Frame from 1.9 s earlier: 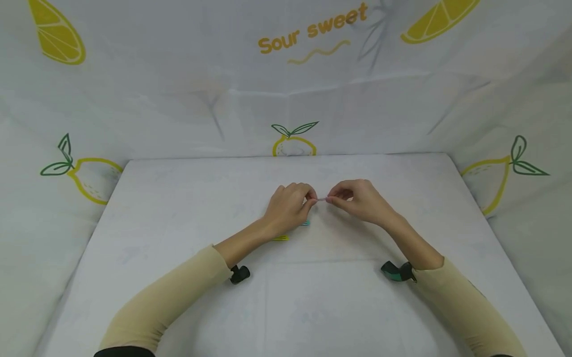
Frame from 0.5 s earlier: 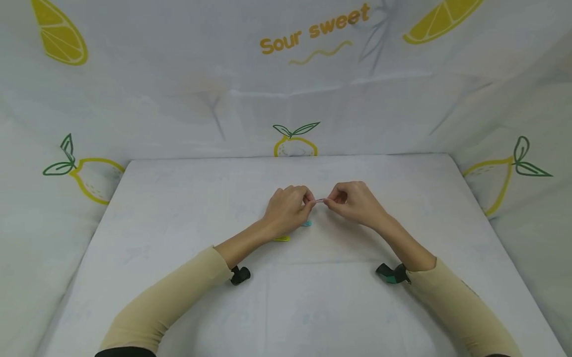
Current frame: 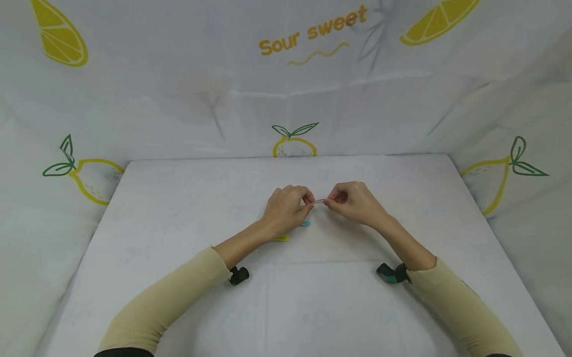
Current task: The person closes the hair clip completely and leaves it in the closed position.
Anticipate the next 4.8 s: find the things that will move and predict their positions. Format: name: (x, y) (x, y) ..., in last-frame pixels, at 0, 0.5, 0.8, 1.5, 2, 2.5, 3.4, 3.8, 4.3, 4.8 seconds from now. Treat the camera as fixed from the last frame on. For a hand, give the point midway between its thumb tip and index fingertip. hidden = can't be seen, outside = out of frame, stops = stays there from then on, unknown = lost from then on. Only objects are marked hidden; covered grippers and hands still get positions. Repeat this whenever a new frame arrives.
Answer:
pink hair clip: (320, 200) (319, 202) (319, 201) (319, 201) (320, 200) (318, 203) (310, 211) (305, 220) (302, 228) (302, 236)
left hand: (320, 205) (321, 205) (320, 205) (320, 206) (321, 205) (320, 207) (309, 216) (304, 223) (301, 230) (300, 239)
right hand: (336, 206) (334, 205) (333, 205) (332, 206) (332, 204) (330, 205) (325, 215) (320, 223) (317, 232) (315, 240)

